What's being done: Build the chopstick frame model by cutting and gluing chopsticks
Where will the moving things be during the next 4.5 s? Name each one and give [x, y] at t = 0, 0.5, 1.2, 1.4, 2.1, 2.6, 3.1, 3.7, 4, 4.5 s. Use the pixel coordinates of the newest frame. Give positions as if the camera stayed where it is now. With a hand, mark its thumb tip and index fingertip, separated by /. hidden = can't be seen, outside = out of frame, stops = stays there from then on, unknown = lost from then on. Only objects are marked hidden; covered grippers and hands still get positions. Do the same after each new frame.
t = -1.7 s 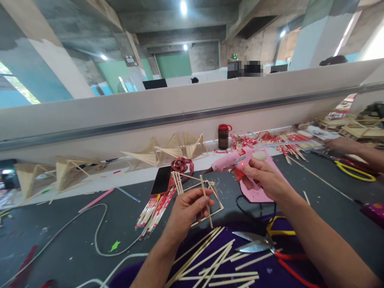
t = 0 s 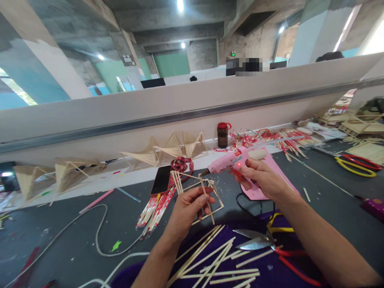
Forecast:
pink hot glue gun: [230, 160] [230, 160] [229, 159] [232, 159] [225, 169] [220, 174] [219, 175] [218, 176] [218, 177] [221, 169]
single wooden chopstick: [207, 199] [206, 201] [206, 205] [206, 205] [154, 181] [153, 181] [153, 181] stops
left hand: [210, 196]/[212, 192] [207, 194]/[210, 191] [207, 197]/[212, 194] [207, 197]/[210, 194] [152, 178]/[152, 175] [150, 179]/[150, 176] [151, 178]/[151, 175] [149, 177]/[149, 175] [150, 177]/[150, 175] [154, 178]/[154, 175]
right hand: [239, 169]/[240, 177] [237, 166]/[239, 175] [236, 166]/[236, 175] [236, 165]/[236, 173] [229, 176]/[229, 184] [226, 182]/[226, 188] [224, 183]/[228, 190] [224, 184]/[227, 190] [224, 184]/[227, 190] [227, 175]/[225, 182]

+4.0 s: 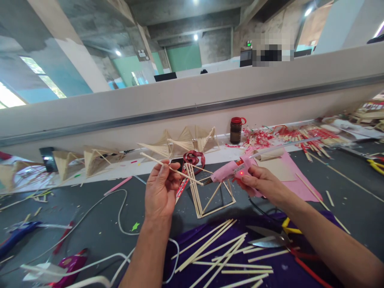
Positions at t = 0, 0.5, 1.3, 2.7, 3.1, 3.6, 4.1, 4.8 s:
pink hot glue gun: [235, 170] [237, 162] [283, 169] [282, 175] [285, 176] stops
single wooden chopstick: [172, 169] [173, 169] [182, 167] [190, 174] [195, 177] [197, 171] [218, 167] [203, 169]
left hand: [169, 165]/[168, 163] [172, 166]/[171, 163] [187, 168]/[182, 164] [190, 170]/[189, 167] [195, 174]/[196, 172] [200, 176]/[200, 170] [190, 175]/[188, 178] [196, 168]/[194, 161]
right hand: [241, 177]/[243, 184] [244, 169]/[240, 176] [290, 166]/[282, 174] [293, 186]/[289, 182] [219, 186]/[215, 185] [200, 177]/[201, 179] [214, 162]/[214, 165] [209, 177]/[209, 179]

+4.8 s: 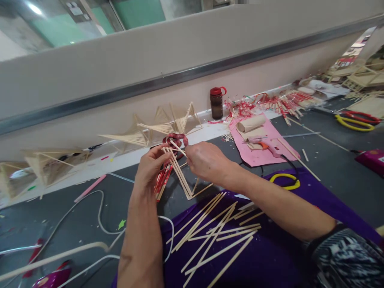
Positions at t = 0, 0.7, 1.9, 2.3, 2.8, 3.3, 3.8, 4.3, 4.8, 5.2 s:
single wooden chopstick: [182, 152] [179, 155] [177, 154] [177, 154] [176, 156] [178, 158] [182, 167] [181, 166] [181, 167] [182, 169]

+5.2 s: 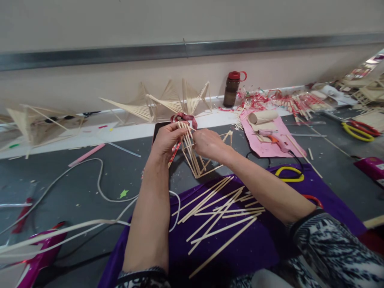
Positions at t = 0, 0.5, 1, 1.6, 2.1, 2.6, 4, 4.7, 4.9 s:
left hand: [190, 130]/[190, 126] [190, 130]/[190, 125] [190, 130]/[189, 125] [189, 130]/[188, 125] [185, 127]/[183, 121] stops
right hand: [197, 145]/[194, 144] [197, 144]/[194, 144] [196, 144]/[194, 144] [196, 145]/[194, 145] [197, 145]/[195, 145] [197, 144]/[194, 145] [196, 141]/[195, 142] [210, 172]/[207, 169] [207, 172]/[204, 169]

